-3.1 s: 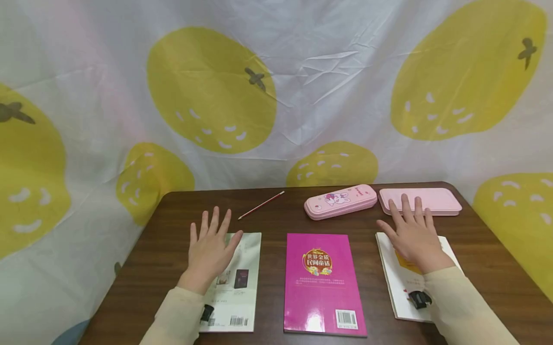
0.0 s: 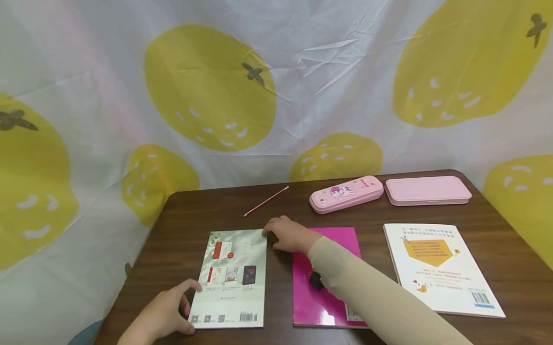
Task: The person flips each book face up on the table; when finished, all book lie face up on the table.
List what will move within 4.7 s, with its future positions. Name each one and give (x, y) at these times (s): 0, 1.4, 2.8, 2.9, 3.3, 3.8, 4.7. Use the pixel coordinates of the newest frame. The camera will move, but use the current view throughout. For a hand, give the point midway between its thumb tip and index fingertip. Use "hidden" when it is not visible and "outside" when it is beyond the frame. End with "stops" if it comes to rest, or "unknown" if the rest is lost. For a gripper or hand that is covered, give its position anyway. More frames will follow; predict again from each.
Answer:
pale magazine with dark cover picture: (232, 275) (225, 260) (219, 249) (221, 256) (229, 272) stops
left hand: (207, 303) (197, 300) (172, 261) (175, 264) (188, 282) (193, 295) (201, 252)
right hand: (273, 237) (273, 228) (270, 223) (270, 227) (270, 241) (273, 250) (276, 285)

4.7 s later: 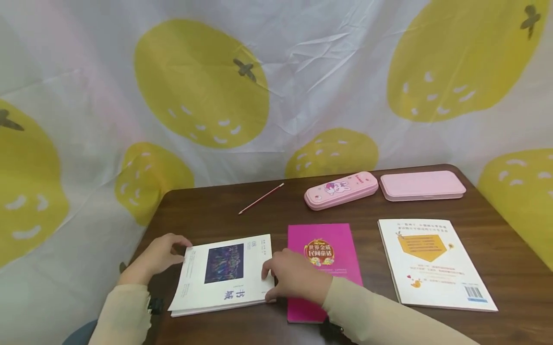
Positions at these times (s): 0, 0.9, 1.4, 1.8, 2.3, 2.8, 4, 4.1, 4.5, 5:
left hand: (196, 251) (195, 257) (192, 268) (188, 276) (190, 286) (196, 293) (255, 266) (262, 266) (284, 279) (298, 299)
right hand: (271, 283) (274, 277) (277, 257) (276, 245) (276, 234) (271, 229) (311, 226) (317, 226) (341, 227) (350, 231)

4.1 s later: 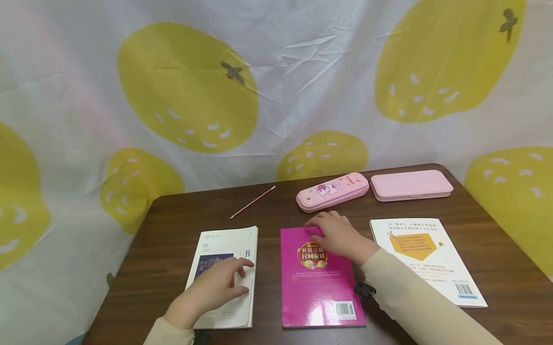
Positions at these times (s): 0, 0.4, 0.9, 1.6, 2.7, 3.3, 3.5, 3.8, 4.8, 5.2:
magenta book: (318, 273) (318, 273) (318, 273) (318, 273) (318, 271) (310, 257) (308, 252) (300, 239) (311, 253) (315, 266)
left hand: (255, 272) (278, 284) (293, 303) (292, 306) (290, 305) (279, 296) (274, 290) (259, 271) (268, 262) (277, 277)
right hand: (310, 229) (334, 229) (343, 232) (339, 229) (340, 228) (341, 219) (342, 215) (344, 209) (348, 227) (348, 237)

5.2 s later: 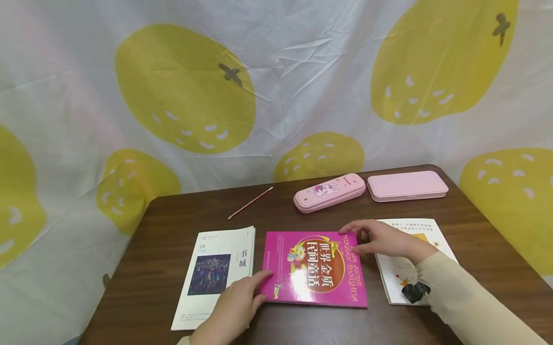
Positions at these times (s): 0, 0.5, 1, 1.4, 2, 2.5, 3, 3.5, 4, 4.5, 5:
left hand: (274, 277) (279, 282) (276, 283) (267, 246) (274, 244) (272, 248) (273, 261) (272, 269) (275, 285) (282, 296) (289, 298)
right hand: (345, 238) (343, 238) (347, 243) (353, 266) (357, 284) (356, 274) (355, 258) (352, 247) (347, 236) (339, 229) (339, 225)

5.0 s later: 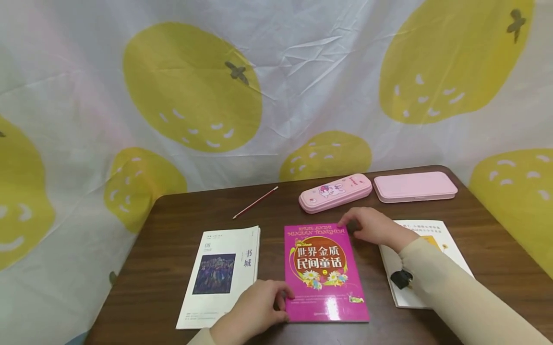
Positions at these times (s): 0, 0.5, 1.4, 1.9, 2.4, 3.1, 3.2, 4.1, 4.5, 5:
white picture book with orange illustrations: (426, 261) (426, 261) (426, 261) (426, 263) (427, 262) (415, 246) (415, 241) (417, 246) (418, 255) (417, 258)
left hand: (294, 300) (320, 291) (395, 289) (397, 291) (392, 289) (373, 279) (373, 276) (374, 262) (376, 265) (382, 280)
right hand: (345, 226) (374, 226) (429, 228) (437, 226) (438, 228) (439, 210) (439, 206) (436, 210) (433, 220) (428, 228)

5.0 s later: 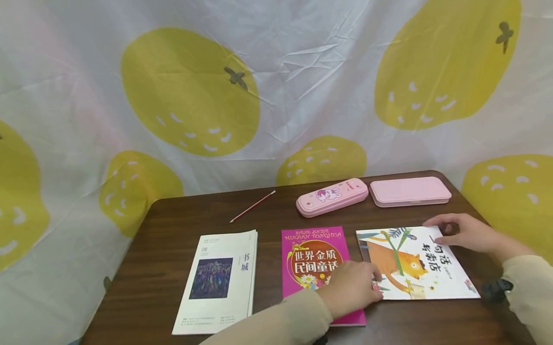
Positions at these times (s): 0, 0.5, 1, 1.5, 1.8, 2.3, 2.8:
right hand: (423, 232) (425, 243) (447, 272) (452, 280) (451, 270) (450, 256) (440, 242)

